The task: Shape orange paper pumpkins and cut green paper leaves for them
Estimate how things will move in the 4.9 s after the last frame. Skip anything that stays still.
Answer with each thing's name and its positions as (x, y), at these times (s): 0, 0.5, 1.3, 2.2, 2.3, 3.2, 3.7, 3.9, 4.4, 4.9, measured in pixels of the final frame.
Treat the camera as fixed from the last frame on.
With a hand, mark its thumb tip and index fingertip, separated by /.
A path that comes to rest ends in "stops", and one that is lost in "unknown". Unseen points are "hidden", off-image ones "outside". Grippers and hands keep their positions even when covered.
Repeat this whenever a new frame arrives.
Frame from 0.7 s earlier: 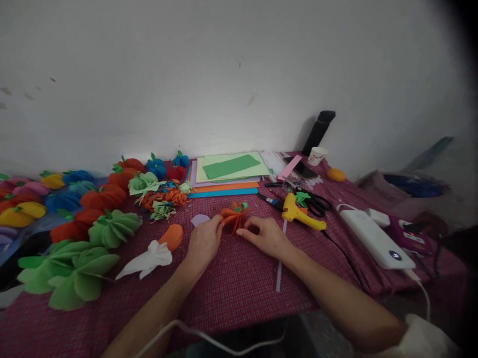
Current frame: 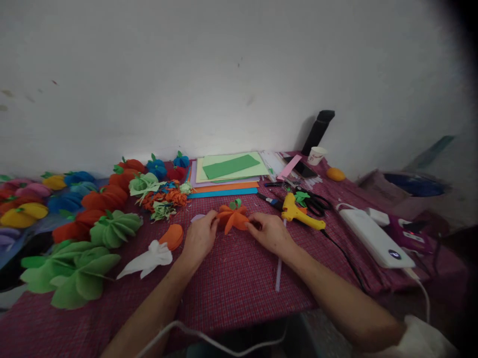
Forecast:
right hand: (246, 224)/(246, 225) (249, 220)/(248, 214) (246, 225)/(243, 222) (241, 231)/(241, 229) (240, 233)/(244, 235) (249, 221)/(246, 220) stops

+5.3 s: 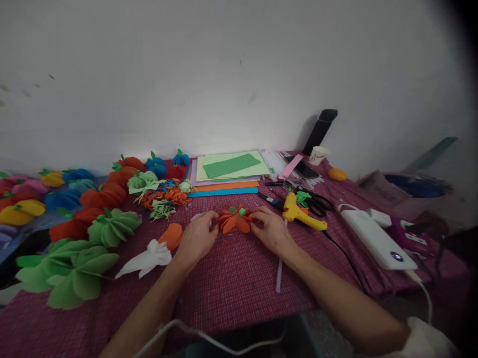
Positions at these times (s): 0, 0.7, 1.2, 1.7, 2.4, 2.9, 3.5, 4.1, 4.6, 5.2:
left hand: (217, 225)/(220, 222) (223, 226)/(227, 226) (227, 225)/(230, 222) (235, 232)/(234, 228) (229, 227)/(234, 222) (231, 230)/(240, 223) (226, 223)/(224, 207) (227, 222)/(232, 217) (227, 223)/(231, 214) (227, 226)/(233, 216)

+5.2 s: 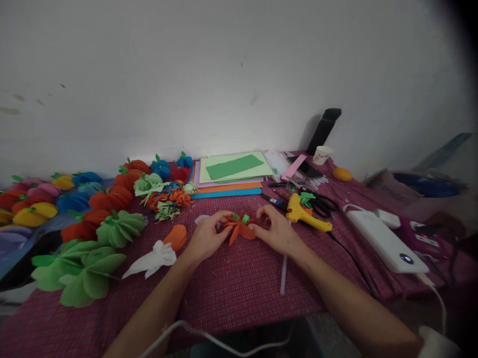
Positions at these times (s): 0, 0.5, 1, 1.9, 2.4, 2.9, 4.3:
left hand: (230, 227)/(236, 217) (229, 229)/(233, 212) (231, 231)/(233, 219) (224, 227)/(235, 230) (234, 229)/(237, 233) (233, 228)/(235, 233) (232, 226)/(236, 228)
right hand: (252, 225)/(257, 220) (252, 229)/(252, 229) (252, 229)/(251, 229) (252, 227)/(252, 229) (251, 228)/(251, 230) stops

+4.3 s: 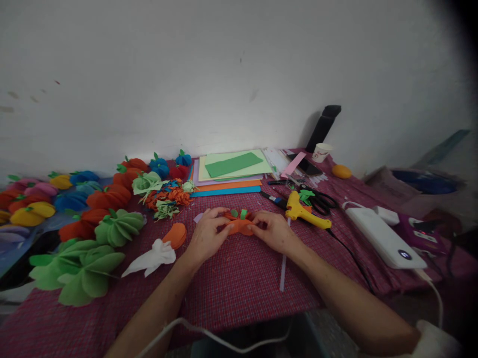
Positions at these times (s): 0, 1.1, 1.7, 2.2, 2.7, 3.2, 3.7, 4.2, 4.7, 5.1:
left hand: (231, 224)/(235, 226) (230, 223)/(235, 226) (237, 227)/(239, 227) (230, 221)/(231, 225) (231, 227)/(236, 222) (235, 229)/(235, 232) (236, 229)/(231, 231) (228, 224)/(233, 212) (230, 227)/(232, 216) (227, 224)/(228, 224)
right hand: (250, 226)/(252, 231) (248, 227)/(250, 228) (246, 225)/(250, 232) (246, 226)/(248, 228) (246, 226)/(247, 228) (245, 226)/(246, 228) (246, 230)/(247, 226) (249, 231)/(251, 224) (249, 233)/(243, 213) (269, 238)/(253, 212)

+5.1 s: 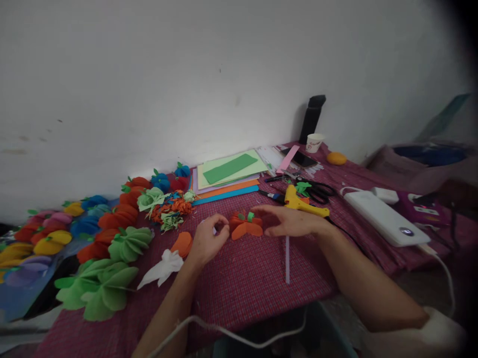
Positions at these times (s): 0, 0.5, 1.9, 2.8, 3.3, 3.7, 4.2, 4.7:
orange paper pumpkin with green stem: (246, 225) (246, 225) (243, 220) (237, 219) (237, 220) (236, 221) (236, 222) (243, 224)
left hand: (228, 227)/(229, 227) (239, 233)/(236, 227) (228, 222)/(228, 223) (231, 227)/(228, 221) (230, 227)/(227, 214) (212, 220)/(215, 210) (221, 223)/(221, 212) (231, 227)/(232, 228)
right hand: (268, 234)/(250, 211) (259, 231)/(249, 212) (257, 226)/(245, 208) (252, 223)/(245, 206) (250, 230)/(243, 207) (256, 224)/(254, 215) (249, 232)/(244, 218) (242, 244)/(244, 209)

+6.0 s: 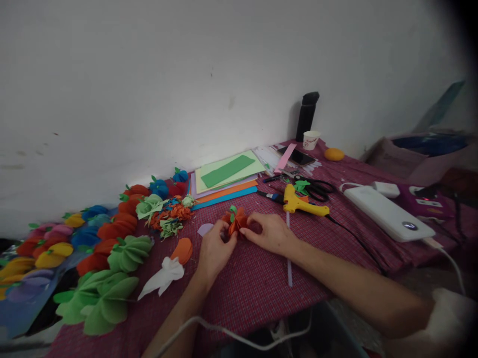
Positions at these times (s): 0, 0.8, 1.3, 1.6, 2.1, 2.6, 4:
left hand: (234, 232)/(231, 235) (231, 231)/(232, 230) (231, 232)/(232, 235) (230, 232)/(231, 236) (230, 231)/(232, 234) (231, 228)/(233, 225) (239, 234)/(238, 230)
right hand: (244, 230)/(248, 226) (247, 228)/(245, 224) (252, 222)/(252, 218) (249, 219)/(254, 222) (250, 221)/(250, 225) (248, 223)/(247, 219) (248, 228)/(245, 227)

